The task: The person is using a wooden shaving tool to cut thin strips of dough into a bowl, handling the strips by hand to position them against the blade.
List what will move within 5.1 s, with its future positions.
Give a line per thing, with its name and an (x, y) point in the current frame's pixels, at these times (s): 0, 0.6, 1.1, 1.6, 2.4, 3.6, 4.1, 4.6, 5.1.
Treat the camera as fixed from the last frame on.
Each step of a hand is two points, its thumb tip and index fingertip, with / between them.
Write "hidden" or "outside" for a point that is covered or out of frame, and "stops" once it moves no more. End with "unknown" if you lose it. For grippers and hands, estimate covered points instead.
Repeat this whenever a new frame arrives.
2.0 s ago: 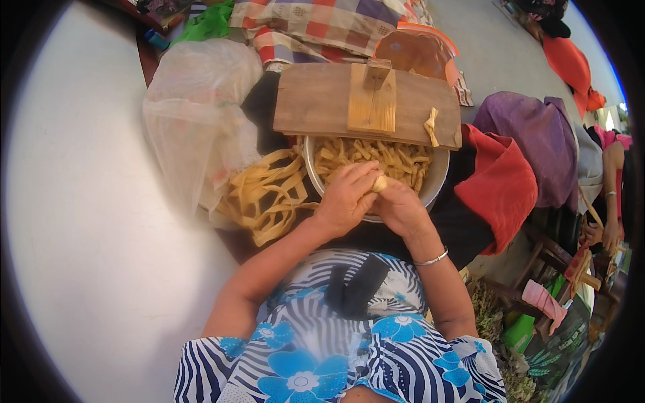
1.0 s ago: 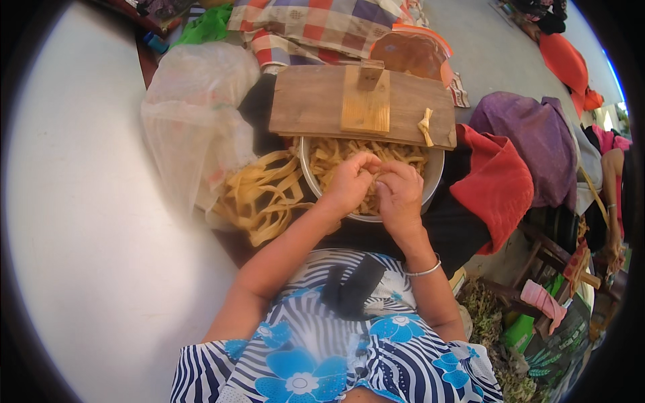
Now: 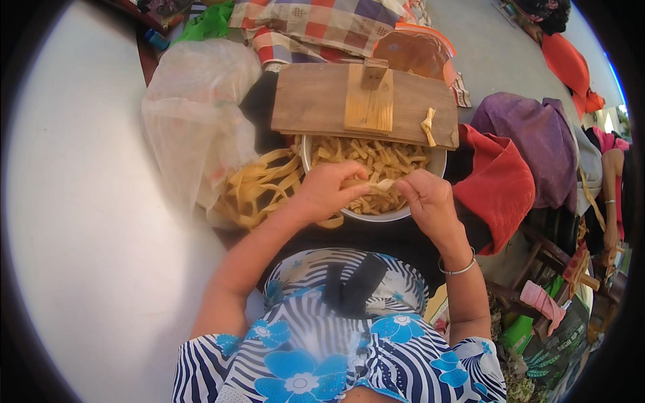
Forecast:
long pale yellow dough strip: (381, 185) (382, 176) (378, 168) (370, 113) (353, 185) (375, 147) (361, 183) (380, 173) (363, 178)
left hand: (364, 191)/(364, 180) (364, 176)/(360, 172) (367, 169)/(363, 171) (351, 111)/(351, 115) (364, 172)/(365, 176) (373, 170)/(379, 159) (351, 186)/(366, 171) (375, 181)/(373, 171) (350, 187)/(347, 184)
right hand: (399, 186)/(408, 187) (398, 184)/(407, 191) (396, 162)/(387, 163) (393, 115)/(390, 115) (394, 164)/(407, 169) (382, 156)/(382, 143) (354, 185)/(342, 191) (373, 185)/(370, 178) (400, 172)/(402, 152)

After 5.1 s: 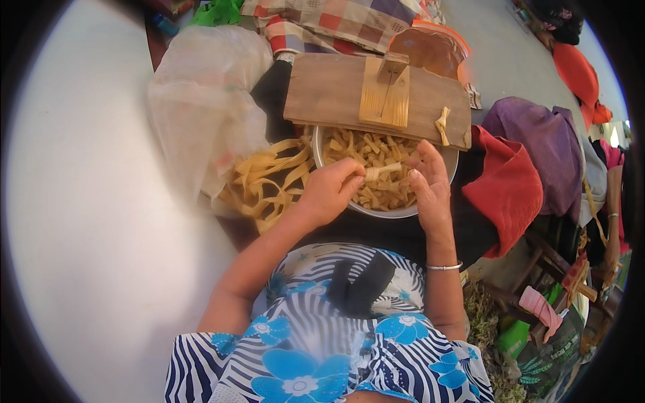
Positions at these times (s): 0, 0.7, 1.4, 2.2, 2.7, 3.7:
long pale yellow dough strip: (375, 172) (387, 171) (386, 174) (388, 182) (391, 141) (359, 141)
left hand: (361, 180)/(358, 177) (375, 181)/(379, 173) (370, 171)/(369, 185) (382, 178)/(381, 184) (378, 139)/(382, 140) (367, 146)/(373, 152)
right hand: (413, 168)/(415, 149) (391, 178)/(395, 170) (396, 184)/(393, 169) (399, 187)/(401, 179) (408, 139)/(404, 137) (375, 139)/(376, 135)

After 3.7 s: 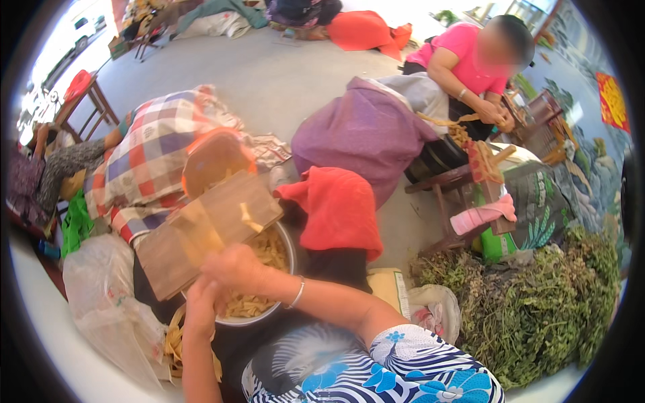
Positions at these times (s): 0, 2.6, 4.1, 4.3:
long pale yellow dough strip: (207, 282) (229, 270) (269, 333) (304, 276)
left hand: (213, 282)/(221, 281) (223, 276)/(227, 282) (249, 308)/(259, 306) (274, 312)/(278, 295)
right hand: (216, 271)/(214, 268) (236, 260)/(237, 263) (269, 343)/(275, 340) (300, 273)/(285, 258)

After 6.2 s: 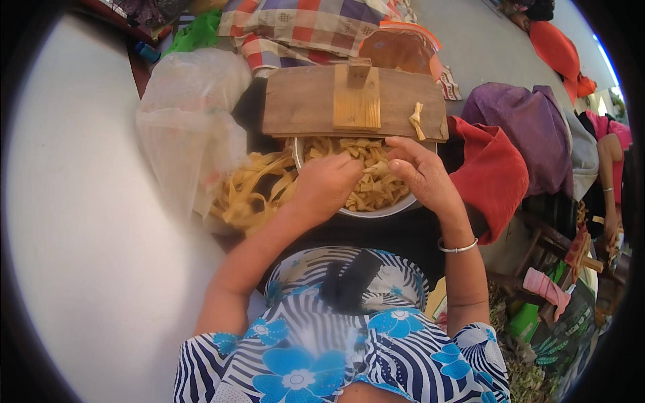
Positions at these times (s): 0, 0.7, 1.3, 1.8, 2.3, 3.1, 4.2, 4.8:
long pale yellow dough strip: (375, 169) (356, 110) (346, 134) (403, 228) (391, 155) (392, 167) (374, 181) (379, 186)
left hand: (357, 175)/(357, 170) (339, 108)/(339, 112) (346, 134)/(346, 141) (389, 175)/(395, 185) (379, 172)/(384, 164) (386, 172)/(385, 149) (361, 186)/(358, 186) (362, 186)/(357, 189)
right hand: (394, 162)/(392, 144) (379, 113)/(377, 114) (353, 124)/(359, 126) (387, 232)/(364, 228) (392, 153)/(390, 151) (382, 170)/(382, 160) (410, 151)/(408, 139) (394, 183)/(387, 171)

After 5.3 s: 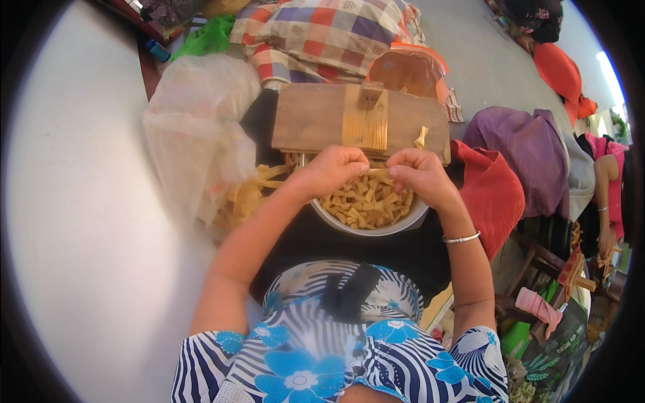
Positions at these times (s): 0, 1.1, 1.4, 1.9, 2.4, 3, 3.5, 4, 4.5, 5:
long pale yellow dough strip: (377, 171) (356, 171) (334, 274) (399, 170) (381, 195) (370, 190) (373, 193) (360, 129) (367, 162) (446, 230)
left hand: (366, 168)/(364, 175) (356, 187)/(361, 187) (352, 198)/(354, 205) (390, 185)/(395, 181) (376, 203)/(382, 185) (357, 200)/(355, 201) (365, 188)/(364, 190) (346, 127)/(345, 129) (370, 161)/(370, 164) (404, 215)/(416, 205)
right hand: (392, 170)/(389, 169) (358, 160)/(367, 163) (357, 289)/(347, 285) (394, 169)/(396, 159) (377, 191)/(368, 194) (396, 182)/(397, 175) (384, 187)/(381, 188) (383, 131)/(383, 135) (369, 150)/(374, 152) (409, 231)/(393, 211)

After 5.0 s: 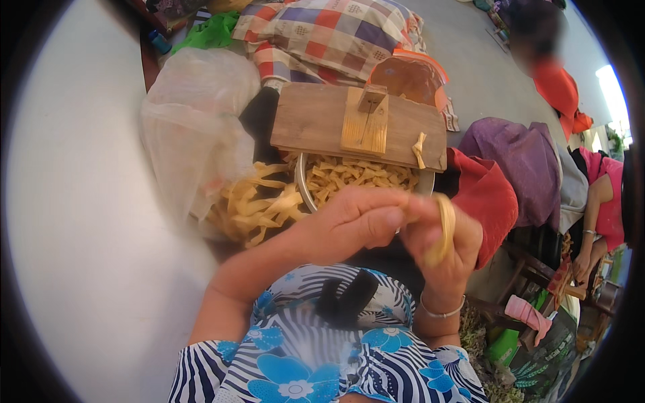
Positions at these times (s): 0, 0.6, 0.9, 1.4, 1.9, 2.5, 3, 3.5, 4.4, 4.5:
long pale yellow dough strip: (443, 230) (375, 198) (371, 201) (378, 189) (368, 194) (365, 197) (364, 187) (362, 137) (351, 183) (332, 223)
left hand: (402, 213)/(413, 205) (361, 200)/(370, 187) (365, 206)/(373, 189) (364, 197)/(363, 200) (358, 202)/(355, 196) (361, 202)/(355, 204) (358, 175)/(356, 181) (347, 131)/(350, 133) (343, 188)/(336, 201) (339, 198)/(328, 212)
right hand: (408, 229)/(393, 210) (371, 193)/(366, 204) (369, 197)/(357, 196) (382, 192)/(383, 189) (384, 191)/(387, 182) (379, 194)/(371, 183) (378, 185)/(374, 180) (382, 139)/(378, 139) (363, 182)/(369, 189) (341, 233)/(346, 243)

